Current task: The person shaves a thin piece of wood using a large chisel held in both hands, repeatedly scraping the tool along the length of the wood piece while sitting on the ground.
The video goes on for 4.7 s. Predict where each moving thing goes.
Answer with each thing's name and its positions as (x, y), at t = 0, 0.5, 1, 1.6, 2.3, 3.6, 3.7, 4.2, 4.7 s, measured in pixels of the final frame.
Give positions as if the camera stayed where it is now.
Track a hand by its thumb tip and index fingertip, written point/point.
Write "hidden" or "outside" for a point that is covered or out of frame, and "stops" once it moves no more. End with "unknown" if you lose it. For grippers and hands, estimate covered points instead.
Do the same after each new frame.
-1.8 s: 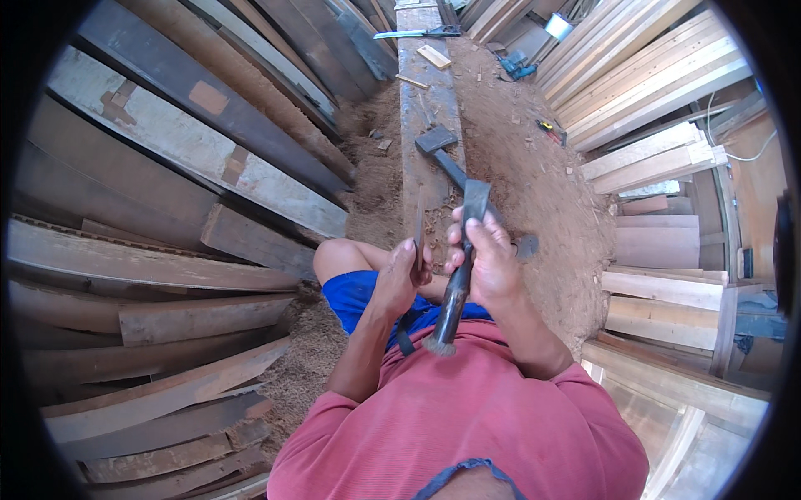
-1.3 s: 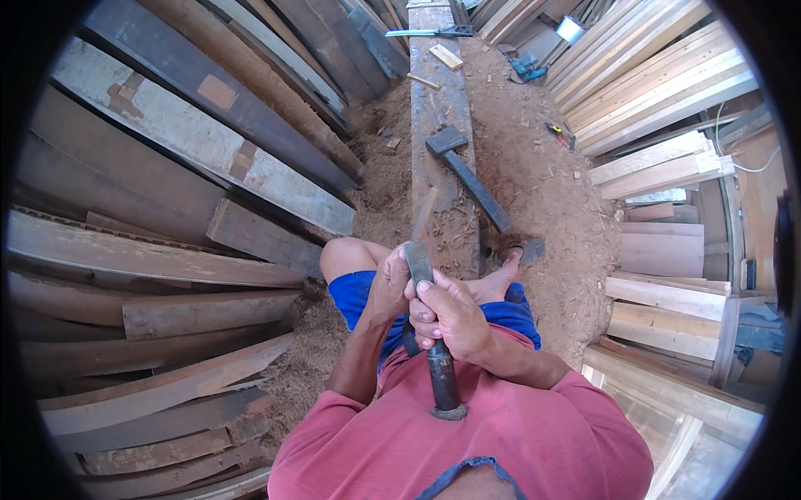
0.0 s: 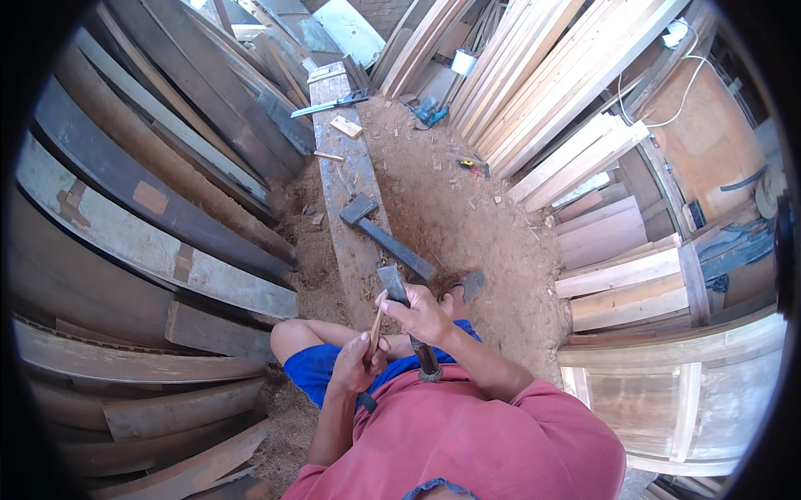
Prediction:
large chisel with dark handle: (409, 322) (413, 322) (370, 352) (383, 357) (372, 369) (401, 336) (409, 329) (408, 310) (404, 318)
thin wooden stick: (374, 337) (365, 303) (330, 285) (334, 330) (324, 316) (356, 305) (357, 303) (379, 320) (365, 301)
left hand: (359, 330)/(382, 344) (356, 318)/(374, 334) (321, 301)/(343, 315) (326, 346)/(344, 364) (311, 331)/(334, 349) (348, 325)/(366, 329) (352, 323)/(368, 328) (375, 333)/(387, 339) (356, 306)/(374, 319)
right hand: (384, 303)/(381, 304) (403, 291)/(393, 286) (354, 305)/(342, 308) (374, 307)/(366, 314) (353, 324)/(347, 329) (392, 309)/(384, 307) (401, 299)/(390, 298) (384, 290)/(380, 288) (409, 275)/(398, 270)

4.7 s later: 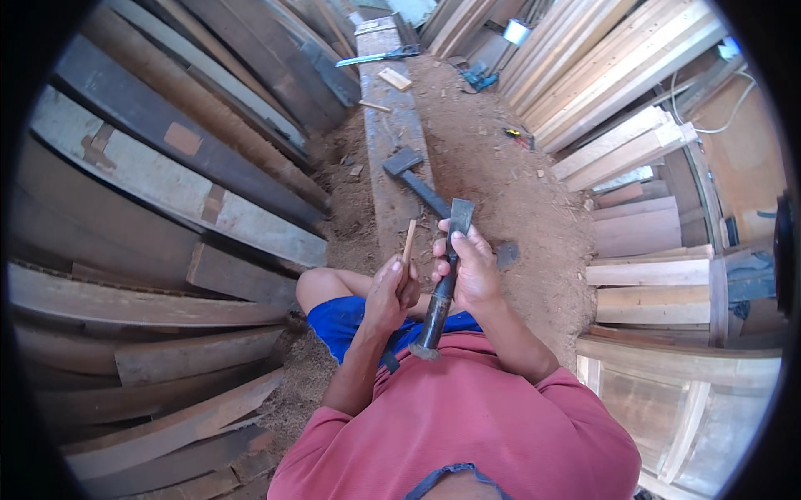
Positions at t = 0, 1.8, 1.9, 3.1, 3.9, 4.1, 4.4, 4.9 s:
large chisel with dark handle: (447, 278) (420, 335) (437, 325) (415, 339) (392, 340) (400, 346) (448, 323) (442, 276)
thin wooden stick: (407, 255) (391, 279) (391, 279) (382, 280) (367, 249) (372, 262) (406, 326) (407, 274)
left hand: (398, 260)/(414, 276) (383, 306)/(389, 312) (390, 320)/(395, 328) (377, 290)/(389, 297) (355, 256)/(370, 269) (363, 270)/(379, 276) (389, 328)/(397, 339) (402, 286)/(409, 287)
right hand: (457, 233)/(445, 226) (425, 289)/(415, 297) (449, 283)/(437, 288) (402, 302)/(393, 313) (375, 293)/(369, 300) (379, 305)/(373, 315) (444, 281)/(433, 290) (417, 251)/(420, 251)

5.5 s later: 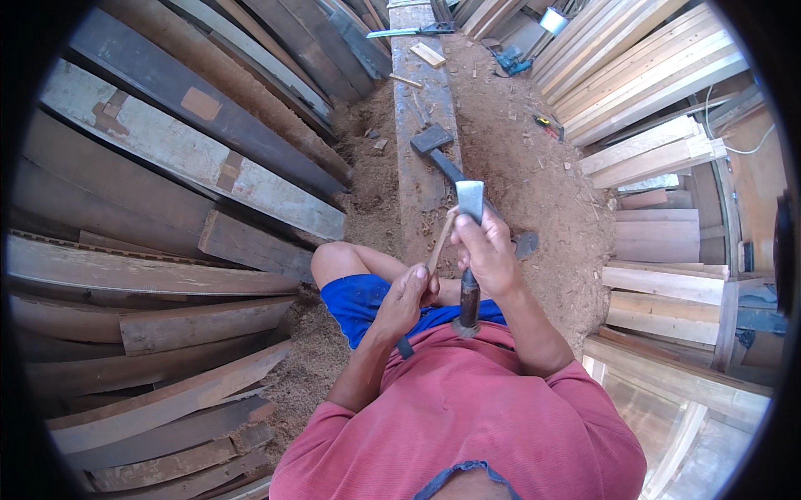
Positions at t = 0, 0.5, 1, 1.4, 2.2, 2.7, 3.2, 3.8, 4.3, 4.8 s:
large chisel with dark handle: (471, 259) (425, 332) (435, 329) (429, 309) (432, 327) (482, 299) (455, 268) (414, 326) (431, 313) (419, 341)
thin wooden stick: (438, 249) (413, 219) (415, 235) (389, 218) (400, 250) (414, 314) (423, 259) (402, 213) (386, 246) (396, 226)
left hand: (423, 266)/(435, 289) (391, 230)/(408, 251) (408, 280)/(418, 289) (374, 239)/(389, 260) (387, 281)/(411, 289) (402, 320)/(409, 337) (405, 263)/(424, 287) (380, 226)/(396, 244) (374, 264)/(390, 279) (380, 259)/(391, 275)
right hand: (457, 224)/(451, 220) (409, 279)/(400, 286) (448, 281)/(436, 289) (417, 255)/(408, 262) (420, 282)/(410, 290) (493, 258)/(479, 259) (436, 232)/(429, 238) (400, 269)/(390, 279) (423, 256)/(413, 267) (413, 282)/(404, 296)

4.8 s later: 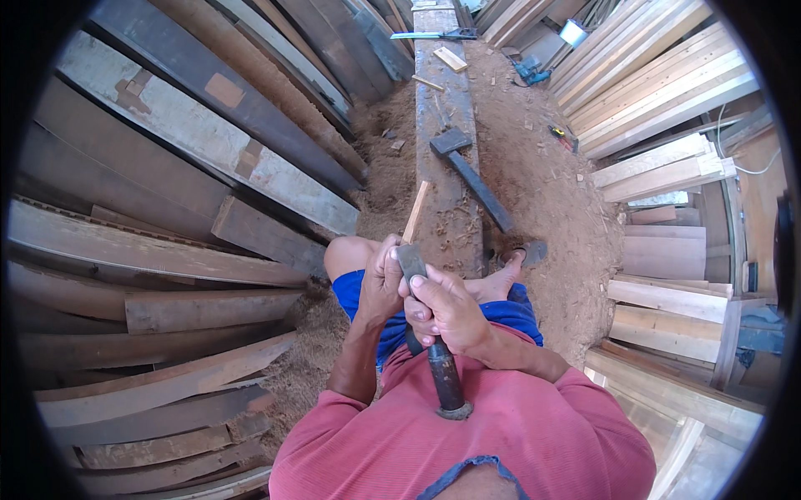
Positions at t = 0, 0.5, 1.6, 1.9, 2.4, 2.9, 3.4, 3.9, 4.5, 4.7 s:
large chisel with dark handle: (432, 331) (423, 319) (435, 324) (462, 291) (466, 267) (472, 260) (449, 285) (436, 284) (455, 259) (454, 259)
thin wooden stick: (413, 220) (406, 208) (411, 230) (407, 259) (434, 257) (435, 253) (413, 228) (402, 246) (432, 259) (424, 241)
left hand: (396, 251)/(405, 268) (384, 228)/(399, 245) (403, 268)/(410, 284) (394, 277)/(403, 299) (426, 273)/(427, 280) (424, 263)/(439, 265) (404, 237)/(417, 243) (406, 258)/(404, 258) (424, 263)/(434, 277) (413, 252)/(427, 267)
right hand: (428, 273)/(419, 286) (407, 260)/(400, 270) (435, 265)/(427, 277) (456, 243)/(446, 245) (449, 232)/(448, 237) (455, 228)/(450, 229) (451, 227)/(440, 225) (421, 238)/(418, 238) (438, 226)/(442, 233) (452, 210)/(443, 206)

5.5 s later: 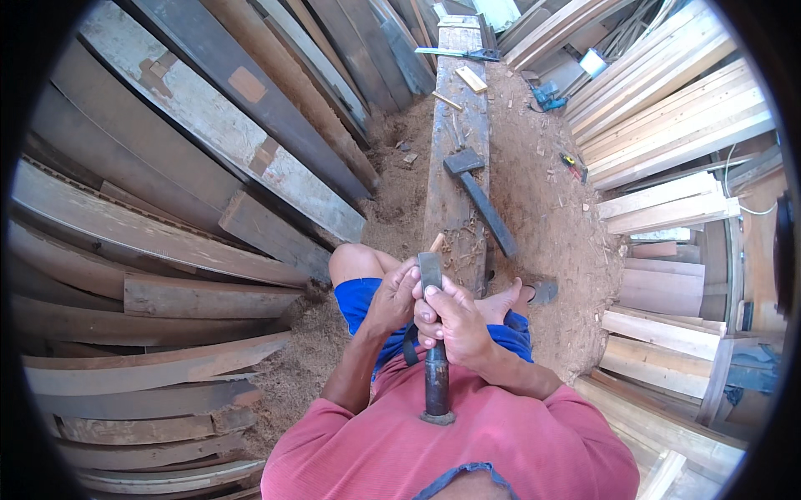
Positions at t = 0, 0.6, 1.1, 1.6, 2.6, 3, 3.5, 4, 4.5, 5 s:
large chisel with dark handle: (434, 337) (521, 301) (505, 290) (495, 285) (437, 340) (463, 318) (425, 335) (481, 324) (437, 342) (444, 321)
thin wooden stick: (432, 252) (418, 311) (466, 277) (458, 280) (438, 237) (421, 274) (431, 227) (410, 283) (430, 242) (417, 246)
left hand: (417, 267)/(434, 264) (419, 312)/(420, 322) (446, 284)/(455, 295) (444, 282)/(457, 301) (419, 248)/(429, 268) (406, 274)/(418, 293) (412, 240)/(421, 253) (402, 286)/(412, 308) (408, 252)/(427, 276) (402, 257)/(416, 279)
right hand: (431, 287)/(419, 292) (527, 258)/(522, 258) (488, 259)/(489, 262) (480, 252)/(478, 252) (431, 287)/(420, 293) (469, 267)/(454, 266) (418, 281)/(408, 285) (493, 268)/(480, 274) (427, 290)/(418, 297) (446, 264)/(437, 270)

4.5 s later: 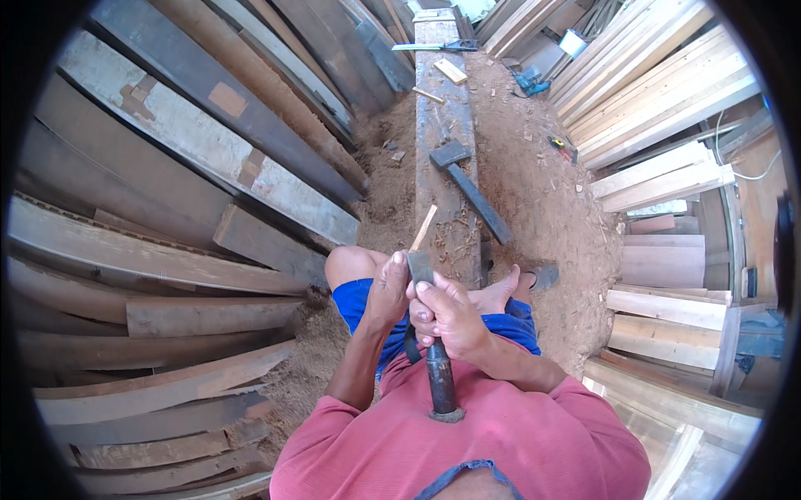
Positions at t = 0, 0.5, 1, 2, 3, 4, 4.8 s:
large chisel with dark handle: (434, 336) (439, 315) (481, 324) (429, 335) (439, 331) (472, 284) (450, 329)
thin wooden stick: (419, 237) (408, 242) (430, 316) (417, 243) (415, 267) (434, 260) (431, 269)
left hand: (398, 249)/(420, 272) (394, 255)/(410, 276) (405, 311)/(412, 332) (403, 256)/(420, 265) (403, 285)/(413, 291) (416, 265)/(434, 286) (414, 266)/(427, 285)
right hand: (420, 285)/(412, 294) (436, 258)/(428, 264) (483, 278)/(469, 283) (417, 283)/(408, 290) (436, 283)/(427, 290) (477, 234)/(467, 230) (453, 276)/(440, 286)

